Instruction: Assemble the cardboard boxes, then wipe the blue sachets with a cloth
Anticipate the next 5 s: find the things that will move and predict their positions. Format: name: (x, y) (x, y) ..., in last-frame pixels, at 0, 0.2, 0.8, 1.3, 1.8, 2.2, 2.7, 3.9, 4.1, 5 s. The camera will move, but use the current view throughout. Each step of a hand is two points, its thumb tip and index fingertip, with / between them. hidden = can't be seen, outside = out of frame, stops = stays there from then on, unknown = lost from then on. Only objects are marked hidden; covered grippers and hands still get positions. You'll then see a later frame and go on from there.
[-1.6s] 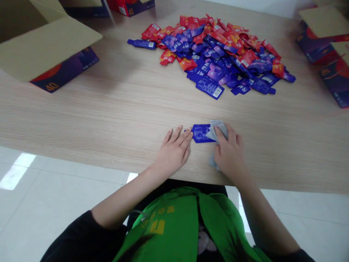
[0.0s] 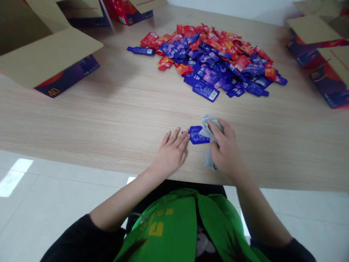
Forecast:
grey cloth: (208, 134) (193, 132) (222, 143) (196, 133) (221, 142) (202, 139) (220, 144) (221, 142) (224, 143) (229, 147)
blue sachet: (200, 135) (212, 132) (204, 134) (212, 133) (204, 136) (196, 137) (204, 136) stops
left hand: (184, 150)/(190, 137) (184, 150)/(189, 137) (183, 150)/(190, 136) (184, 150)/(189, 138) (183, 151)/(190, 137) (184, 150)/(190, 138) (182, 151)/(191, 137) (182, 151)/(191, 137) (183, 151)/(191, 137) (194, 140)/(193, 134)
right hand: (214, 142)/(206, 125) (198, 143)/(190, 129) (225, 141)/(219, 128) (201, 145)/(192, 132) (225, 145)/(218, 131) (209, 147)/(198, 132) (224, 151)/(215, 136) (226, 145)/(219, 132) (228, 143)/(219, 128) (232, 146)/(223, 134)

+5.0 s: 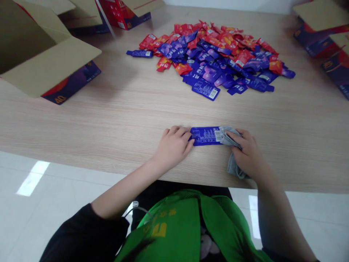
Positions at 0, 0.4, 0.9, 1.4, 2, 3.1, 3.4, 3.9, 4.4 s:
grey cloth: (231, 147) (228, 146) (245, 156) (238, 168) (243, 154) (215, 151) (208, 148) (215, 150) (207, 147)
blue sachet: (205, 136) (209, 135) (214, 138) (211, 145) (206, 147) (194, 137) (192, 137) stops
left hand: (193, 141)/(193, 135) (206, 144)/(202, 128) (208, 136)/(208, 136) (200, 142)/(198, 144) (203, 147)/(206, 140) (197, 147)/(196, 132) (197, 147)/(196, 133) (196, 147)/(196, 132) (196, 147)/(195, 135)
right hand: (234, 146)/(224, 133) (230, 147)/(220, 132) (245, 150)/(238, 132) (232, 157)/(225, 143) (243, 144)/(240, 131) (219, 143)/(209, 132) (212, 140)/(204, 128) (218, 144)/(212, 131) (209, 145)/(202, 130)

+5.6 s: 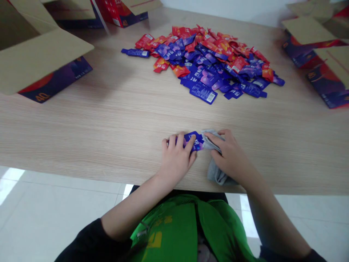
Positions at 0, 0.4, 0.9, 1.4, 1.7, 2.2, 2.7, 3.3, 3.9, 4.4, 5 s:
grey cloth: (214, 156) (218, 157) (212, 157) (210, 154) (209, 155) (204, 156) (215, 156) (217, 159) (215, 156) (226, 157) (206, 154)
left hand: (194, 151)/(194, 136) (194, 151)/(194, 136) (194, 151)/(194, 136) (194, 151)/(194, 136) (194, 151)/(195, 136) (194, 151)/(194, 136) (194, 151)/(194, 136) (194, 151)/(194, 136) (194, 150)/(193, 135) (187, 145)/(189, 141) (193, 155)/(193, 137)
right hand: (214, 148)/(204, 135) (218, 149)/(208, 138) (213, 151)/(203, 139) (212, 146)/(203, 133) (209, 148)/(202, 135) (207, 150)/(198, 137) (215, 149)/(207, 136) (217, 150)/(208, 138) (215, 149)/(206, 137) (227, 147)/(217, 130) (208, 149)/(198, 136)

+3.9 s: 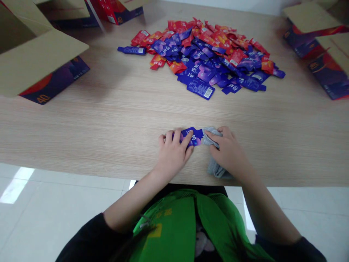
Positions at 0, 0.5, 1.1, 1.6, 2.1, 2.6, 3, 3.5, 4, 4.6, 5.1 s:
grey cloth: (213, 151) (223, 152) (204, 149) (206, 153) (210, 154) (213, 155) (210, 158) (203, 153) (210, 152) stops
left hand: (192, 146)/(191, 131) (184, 141)/(187, 137) (191, 151)/(191, 133) stops
right hand: (213, 144)/(204, 133) (224, 142)/(214, 125) (205, 145)/(196, 132) (208, 147)/(199, 133) (211, 147)/(203, 134) (212, 147)/(203, 135) (210, 150)/(202, 138) (204, 146)/(197, 134) (209, 144)/(201, 132) (209, 146)/(201, 135) (211, 146)/(203, 135)

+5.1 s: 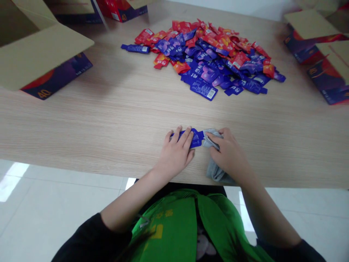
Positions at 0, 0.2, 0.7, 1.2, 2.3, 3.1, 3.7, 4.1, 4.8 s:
grey cloth: (213, 154) (209, 157) (206, 154) (206, 155) (196, 142) (202, 148) (210, 163) (225, 152) (212, 150)
blue sachet: (189, 138) (188, 138) (188, 138) (186, 137) (114, 74) (111, 79) stops
blue sachet: (203, 89) (203, 89) (203, 89) (203, 89) (203, 89) (202, 103) (179, 116) (188, 132) (186, 132)
left hand: (193, 150)/(193, 133) (193, 149)/(193, 133) (194, 150)/(193, 133) (193, 149)/(193, 133) (120, 83)/(109, 72) (196, 107)/(201, 103) (187, 128)/(180, 114) (183, 142)/(189, 136) (186, 143)/(191, 132)
right hand: (213, 146)/(206, 135) (211, 150)/(202, 138) (208, 146)/(199, 134) (206, 148)/(199, 136) (191, 131)/(180, 121) (197, 137)/(187, 125) (204, 150)/(188, 137) (219, 137)/(208, 124) (210, 139)/(201, 129)

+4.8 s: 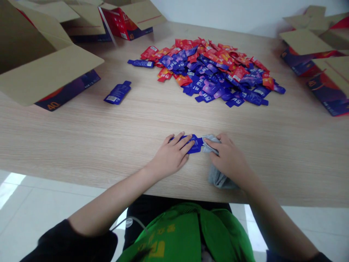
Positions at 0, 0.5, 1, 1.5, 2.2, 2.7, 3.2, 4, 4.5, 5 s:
grey cloth: (215, 163) (217, 165) (216, 166) (218, 168) (217, 166) (216, 166) (217, 166) (213, 170) (211, 166) (218, 168)
left hand: (189, 155)/(194, 143) (189, 155)/(195, 143) (189, 155)/(195, 143) (189, 155)/(195, 143) (189, 155)/(195, 143) (189, 155)/(195, 143) (189, 155)/(195, 143) (189, 155)/(195, 143) (191, 153)/(193, 140) (175, 143)/(183, 136)

